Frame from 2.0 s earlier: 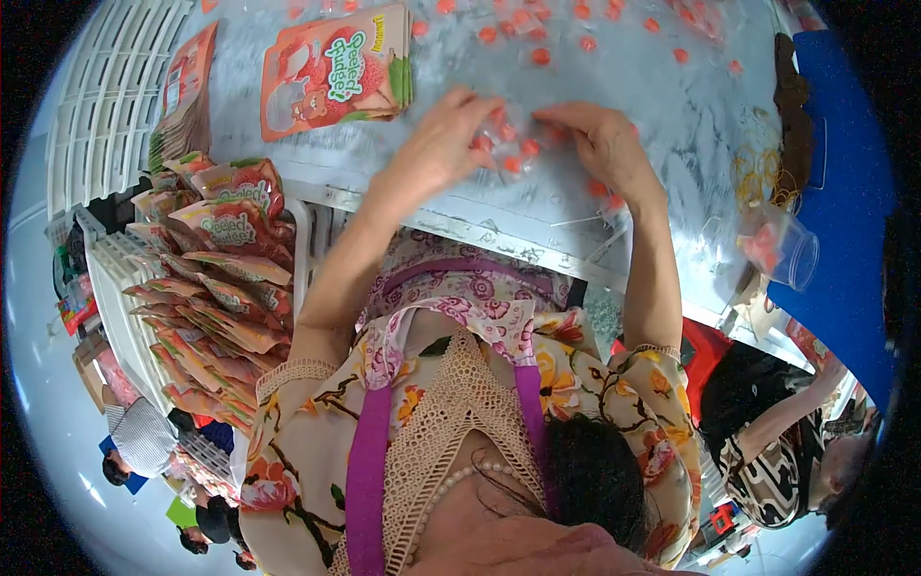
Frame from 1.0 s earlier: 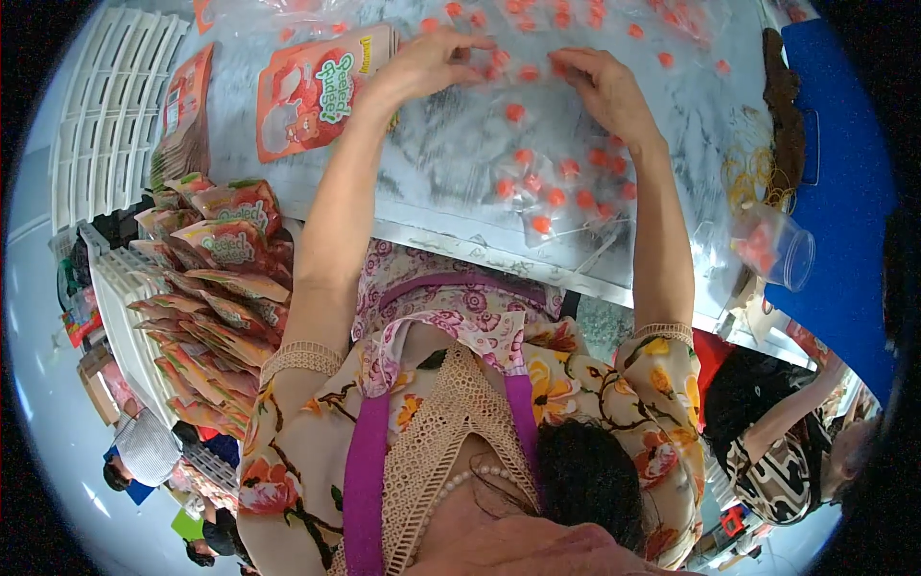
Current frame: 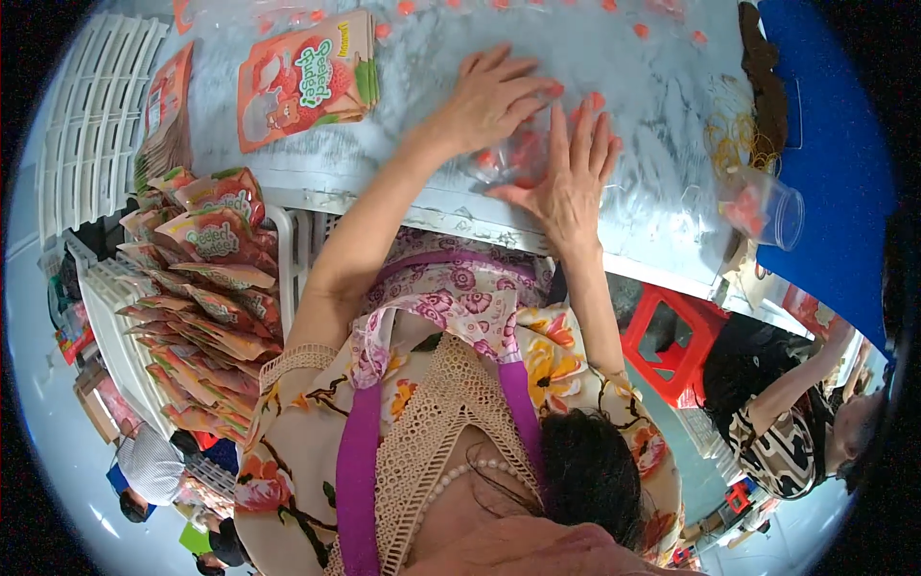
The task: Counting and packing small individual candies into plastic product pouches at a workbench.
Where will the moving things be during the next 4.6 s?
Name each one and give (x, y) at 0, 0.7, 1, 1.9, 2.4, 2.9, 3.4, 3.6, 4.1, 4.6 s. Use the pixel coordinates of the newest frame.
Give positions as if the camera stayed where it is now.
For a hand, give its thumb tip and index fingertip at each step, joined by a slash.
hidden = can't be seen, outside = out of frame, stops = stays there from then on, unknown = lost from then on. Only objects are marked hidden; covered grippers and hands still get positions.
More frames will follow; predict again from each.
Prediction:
orange Peeled Fudge pouch: (307, 79) (307, 79) (303, 79) (304, 80) (300, 85) (315, 72) (321, 76) (300, 82) (372, 69) (420, 69)
bunch of wrapped red candies: (547, 144) (532, 130) (528, 124) (522, 128) (522, 128) (522, 128) (522, 128) (522, 128) (537, 143) (598, 84)
left hand: (534, 105)/(542, 73) (473, 76)/(469, 54) (377, 80)/(353, 56) (349, 109)/(338, 122) (338, 124)/(340, 107) (326, 115)/(331, 91) (280, 102)/(298, 69) (255, 107)/(272, 71) (342, 88)/(380, 51) (432, 81)/(465, 50)
right hand: (493, 191)/(561, 107) (509, 141)/(505, 108) (514, 135)/(511, 109) (363, 101)/(348, 89) (356, 118)/(343, 110) (378, 135)/(369, 129) (397, 177)/(371, 150) (467, 188)/(476, 112) (512, 147)/(511, 125) (615, 49)/(609, 39)

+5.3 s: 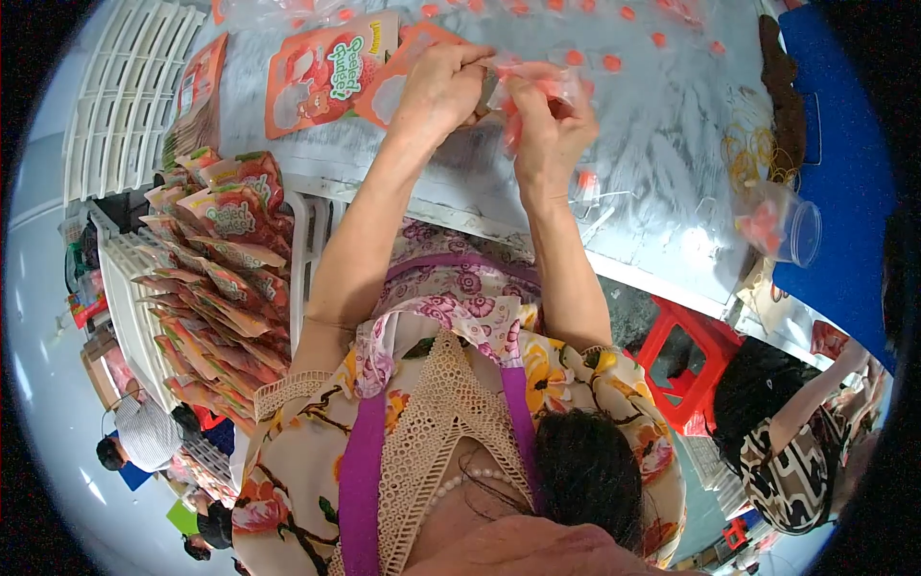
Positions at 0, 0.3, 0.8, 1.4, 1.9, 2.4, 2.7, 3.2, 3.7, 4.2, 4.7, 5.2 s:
orange Peeled Fudge pouch: (424, 72) (430, 67) (432, 55) (444, 52) (450, 79) (415, 82) (421, 78) (452, 80) (461, 86) (467, 65) (403, 69) (474, 83)
bunch of wrapped red candies: (532, 89) (522, 96) (504, 104) (514, 108) (544, 103) (537, 90) (527, 99) (534, 91) (541, 81) (554, 140) (524, 124) (551, 143)
left hand: (474, 69)/(492, 55) (482, 61)/(490, 47) (476, 61)/(490, 45) (494, 61)/(500, 44) (511, 77)/(516, 63) (511, 69)/(514, 57) (502, 69)/(512, 62) (524, 71)/(543, 53) (521, 47)/(524, 34) (486, 32)/(499, 7) (384, 13)/outside (482, 45)/(493, 3)
right hand: (520, 78)/(518, 69) (510, 90)/(505, 80) (496, 105)/(488, 91) (506, 101)/(497, 94) (539, 93)/(544, 75) (537, 82)/(545, 67) (527, 92)/(529, 83) (560, 45)/(591, 10) (622, 25)/(612, 4) (611, 88)/(613, 65) (489, 128)/(497, 94) (656, 29)/(654, 9)

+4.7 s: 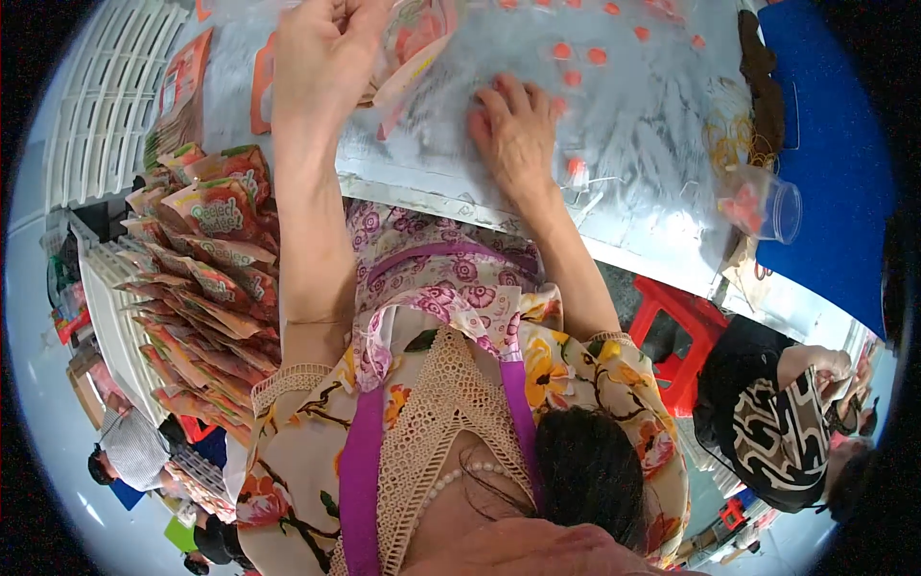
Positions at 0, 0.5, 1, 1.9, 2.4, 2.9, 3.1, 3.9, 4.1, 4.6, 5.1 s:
orange Peeled Fudge pouch: (399, 58) (469, 71) (466, 66) (441, 60) (453, 64) (450, 73) (458, 72) (404, 54) (427, 62) (386, 62) (387, 54)
bunch of wrapped red candies: (511, 115) (544, 127) (544, 127) (561, 73) (620, 49) (511, 24) (503, 32) hidden hidden hidden hidden
left hand: (383, 2)/outside (478, 34)/outside (480, 7)/outside (432, 24)/outside (451, 32)/(454, 3) (453, 31)/outside (456, 34)/outside (368, 45)/outside (406, 25)/outside (363, 11)/outside (333, 23)/(331, 1)
right hand: (476, 120)/(483, 86) (642, 21)/(640, 3) (548, 21)/outside (526, 88)/(544, 46) (596, 26)/(604, 24) outside outside (512, 61)/(513, 38) (532, 55)/(529, 41) (442, 50)/outside (458, 63)/(418, 8)

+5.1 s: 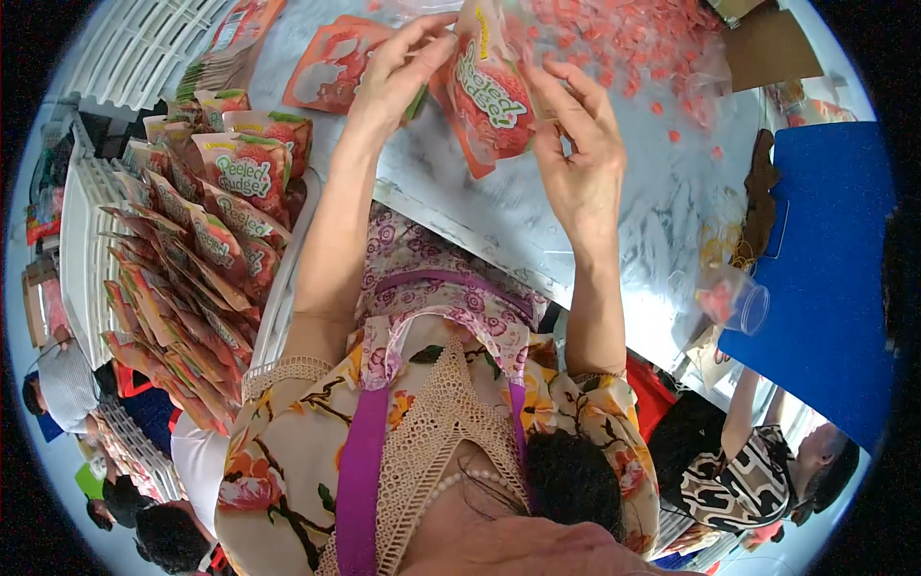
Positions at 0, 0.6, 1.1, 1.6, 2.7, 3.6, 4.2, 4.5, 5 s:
orange Peeled Fudge pouch: (486, 89) (497, 100) (468, 90) (432, 126) (258, 160) (158, 232) hidden hidden hidden
small bunch of wrapped red candies: hidden hidden hidden hidden hidden hidden hidden (594, 52) (590, 152)
left hand: (447, 38)/(448, 15) (461, 64)/(458, 59) (397, 55)/(397, 52) (434, 104)/(429, 82) (210, 148)/(227, 135) (155, 275)/(154, 275) (144, 259)/(149, 239) (264, 198)/(278, 179) (536, 119)/(566, 94)
right hand: (546, 124)/(541, 68) (549, 108)/(557, 110) (571, 74)/(576, 78) (478, 82)/(486, 65) (290, 82)/(284, 69) (147, 204)/(152, 196) (184, 230)/(181, 203) (586, 54)/(587, 44) (624, 139)/(614, 126)

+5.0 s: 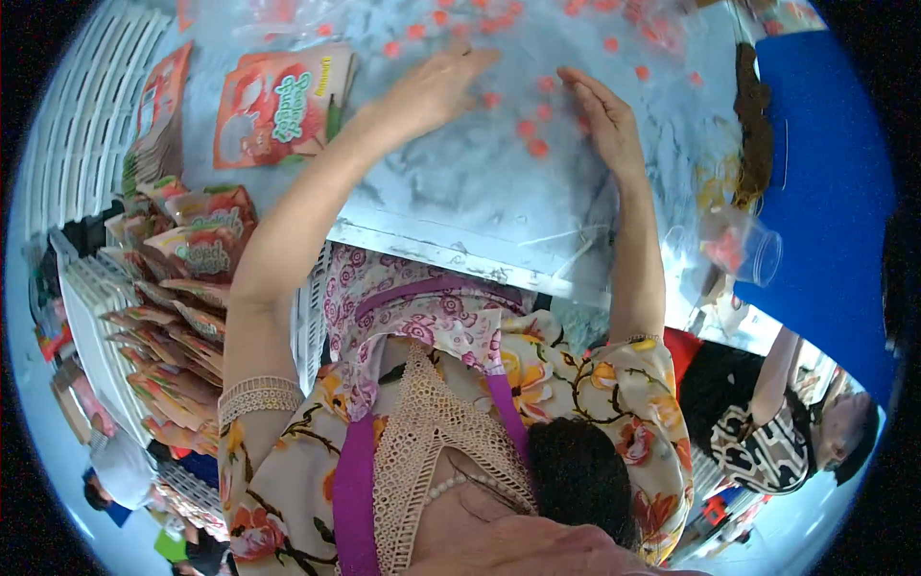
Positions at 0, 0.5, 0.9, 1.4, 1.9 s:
small bunch of wrapped red candies: (544, 112) (550, 143) (562, 152) (595, 169) (584, 153)
wrapped red candy: (491, 101) (474, 119) (478, 129) (484, 141) (435, 122)
left hand: (467, 95)/(494, 55) (481, 155)/(489, 102) (499, 175)/(504, 121) (470, 161)/(493, 126) (433, 125)/(438, 105)
right hand: (579, 87)/(565, 73) (597, 123)/(588, 98) (561, 149)/(558, 120) (694, 190)/(691, 168) (539, 183)/(540, 161)

